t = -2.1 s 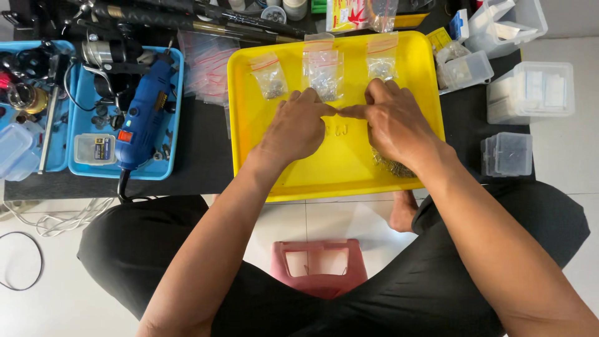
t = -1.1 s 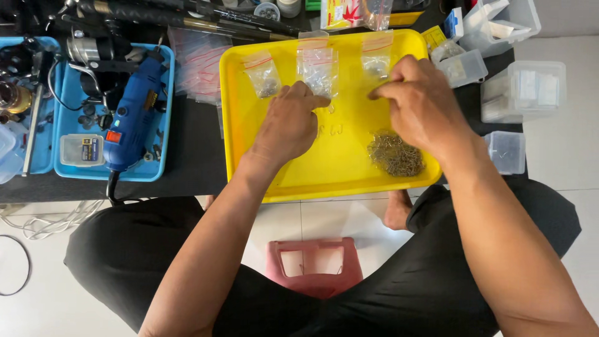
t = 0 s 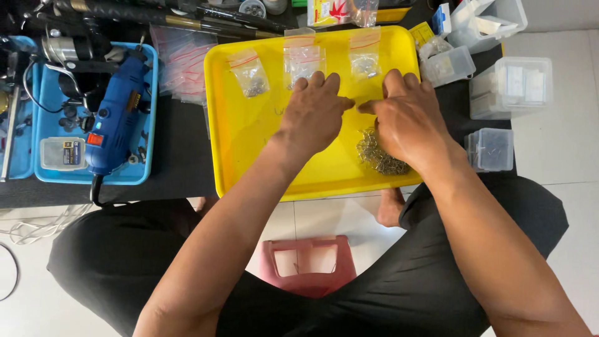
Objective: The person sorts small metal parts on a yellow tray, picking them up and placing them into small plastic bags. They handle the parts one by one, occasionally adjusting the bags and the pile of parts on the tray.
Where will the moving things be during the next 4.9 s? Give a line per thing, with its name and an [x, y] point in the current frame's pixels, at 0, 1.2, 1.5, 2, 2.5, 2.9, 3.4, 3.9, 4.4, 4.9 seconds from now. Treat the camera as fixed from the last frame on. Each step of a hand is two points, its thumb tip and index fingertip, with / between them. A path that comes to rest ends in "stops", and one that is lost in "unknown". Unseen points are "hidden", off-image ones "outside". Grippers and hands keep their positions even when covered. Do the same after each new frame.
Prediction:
small metal fishing hook: hidden hidden hidden hidden hidden hidden [370, 103] [351, 99] [337, 102] hidden
left hand: [333, 107]/[347, 106] [298, 99]/[323, 99] [296, 95]/[318, 94] [287, 100]/[312, 100] [279, 98]/[306, 99] [267, 89]/[288, 87] [283, 118]/[302, 109] [284, 150]/[304, 138] [266, 153]/[286, 141] [264, 146]/[280, 132]
right hand: [392, 110]/[378, 116] [379, 107]/[359, 104] [365, 112]/[349, 95] [360, 117]/[343, 112] [373, 112]/[358, 107] [363, 114]/[345, 100] [373, 108]/[374, 103] [366, 94]/[360, 89] [356, 104]/[350, 106] [371, 101]/[364, 102]

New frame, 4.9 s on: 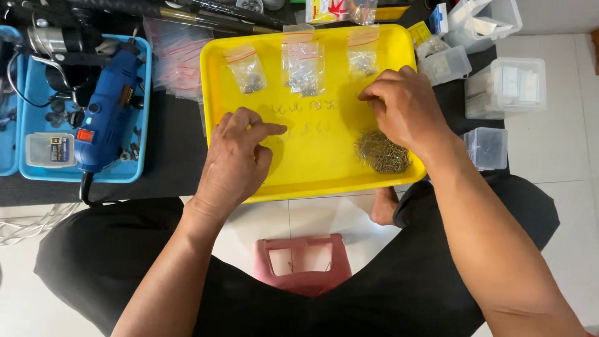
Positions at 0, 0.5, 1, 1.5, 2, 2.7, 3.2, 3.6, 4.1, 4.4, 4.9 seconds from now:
left hand: [263, 144]/[279, 131] [262, 146]/[276, 132] [262, 145]/[274, 131] [263, 146]/[276, 132] [263, 146]/[276, 131] [263, 145]/[276, 131] [259, 144]/[272, 128] [232, 134]/[250, 116] [192, 114]/[202, 97] [197, 117]/[194, 101] [200, 113]/[193, 111]
right hand: [370, 100]/[362, 101] [350, 104]/[346, 106] [379, 99]/[374, 97] [376, 114]/[373, 111] [378, 121]/[378, 120] [382, 123]/[383, 129] [365, 119]/[364, 127] [335, 116]/[338, 125] [351, 107]/[352, 113] [350, 111]/[356, 107] [358, 100]/[360, 101]

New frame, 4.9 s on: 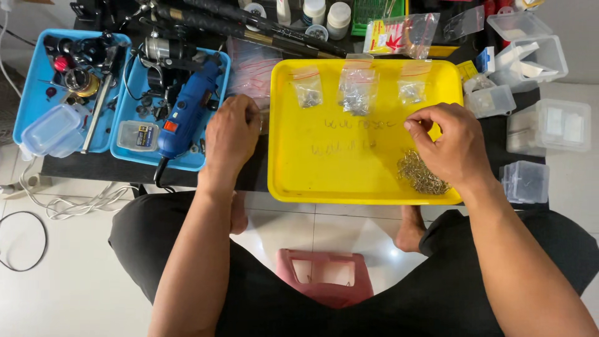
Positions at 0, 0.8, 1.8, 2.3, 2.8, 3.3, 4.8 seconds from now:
small clear zip bag with red seal: [257, 120] [338, 172] [357, 167] [362, 169] [351, 161] [352, 156] [354, 148]
left hand: [260, 120]/[255, 117] [341, 186]/[337, 165] [355, 176]/[349, 168] [366, 181]/[368, 146] [355, 171]/[355, 148] [357, 170]/[355, 136] [367, 165]/[358, 130]
right hand: [407, 122]/[409, 124] [352, 174]/[349, 176] [363, 164]/[366, 163] [365, 170]/[366, 166] [360, 170]/[363, 162] [353, 166]/[356, 164] [371, 142]/[366, 138]

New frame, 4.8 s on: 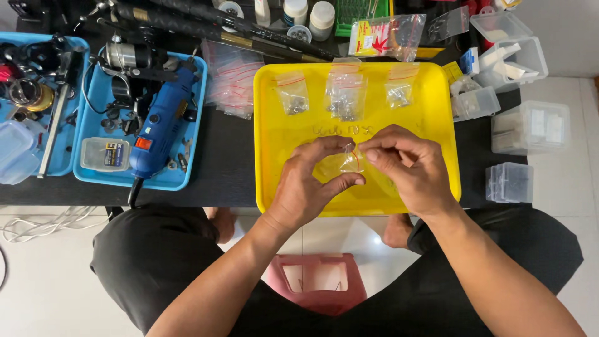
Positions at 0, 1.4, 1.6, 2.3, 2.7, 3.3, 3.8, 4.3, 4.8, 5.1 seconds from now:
small clear zip bag with red seal: [346, 161] [330, 150] [328, 151] [328, 150] [326, 148] [325, 151] [315, 141] [316, 145] [323, 149] [313, 138]
left hand: [361, 178]/[349, 142] [347, 162]/[329, 124] [347, 163]/[330, 125] [347, 165]/[336, 130] [345, 162]/[333, 127] [345, 160]/[332, 130] [334, 151]/[317, 117] [337, 154]/[320, 122] [343, 160]/[329, 126] [333, 149]/[316, 116]
right hand: [364, 155]/[359, 150] [384, 133]/[383, 133] [377, 132]/[380, 129] [378, 126]/[377, 122] [368, 132]/[367, 129] [345, 144]/[347, 145] [360, 132]/[358, 122] [364, 132]/[364, 127] [343, 140]/[341, 135] [356, 128]/[354, 125]

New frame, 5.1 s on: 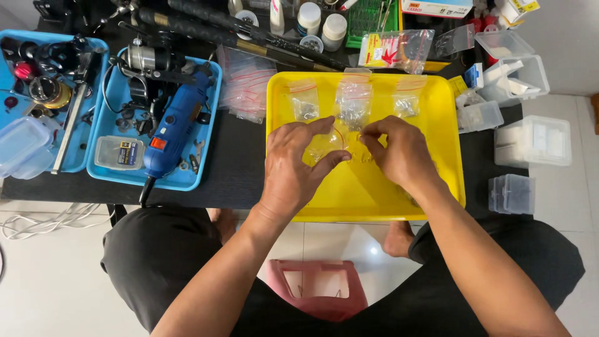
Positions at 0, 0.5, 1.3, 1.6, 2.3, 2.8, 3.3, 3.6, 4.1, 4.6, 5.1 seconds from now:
small clear zip bag with red seal: [328, 143] [328, 145] [331, 148] [313, 132] [318, 135] [318, 135] [320, 138] [328, 143] [324, 141] [321, 138] [332, 148]
left hand: [347, 155]/[332, 122] [346, 154]/[332, 123] [350, 160]/[336, 127] [333, 143]/[315, 109] [337, 146]/[321, 112] [337, 145]/[320, 113] [339, 149]/[323, 117] [346, 154]/[333, 123] [341, 151]/[329, 121] [339, 149]/[324, 116] [350, 158]/[337, 127]
right hand: [366, 136]/[364, 132] [365, 136]/[362, 131] [365, 131]/[353, 127] [352, 141]/[347, 132] [352, 141]/[353, 140] [360, 137]/[360, 138] [362, 137]/[362, 136] [369, 127]/[374, 127] [363, 132]/[363, 127] [355, 142]/[357, 143] [358, 139]/[357, 136]

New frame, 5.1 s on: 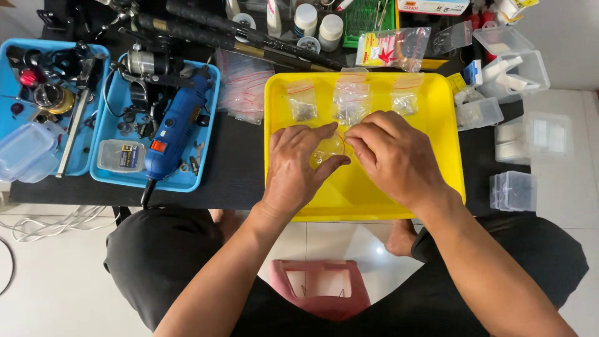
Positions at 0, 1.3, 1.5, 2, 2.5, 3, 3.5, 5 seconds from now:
small clear zip bag with red seal: [329, 148] [297, 123] [308, 131] [288, 116] [287, 117] [294, 120] [292, 122] [294, 106]
left hand: [347, 157]/[334, 127] [318, 132]/[297, 96] [331, 140]/[314, 103] [311, 127]/[288, 90] [306, 126]/[287, 90] [317, 132]/[297, 94] [318, 132]/[295, 96] [273, 107]/[270, 95]
right hand: [354, 138]/[353, 135] [335, 126]/[339, 121] [341, 112]/[342, 112] [328, 135]/[325, 129] [322, 134]/[325, 135] [336, 98]/[338, 102] [319, 98]/[324, 102] [309, 96]/[303, 91]

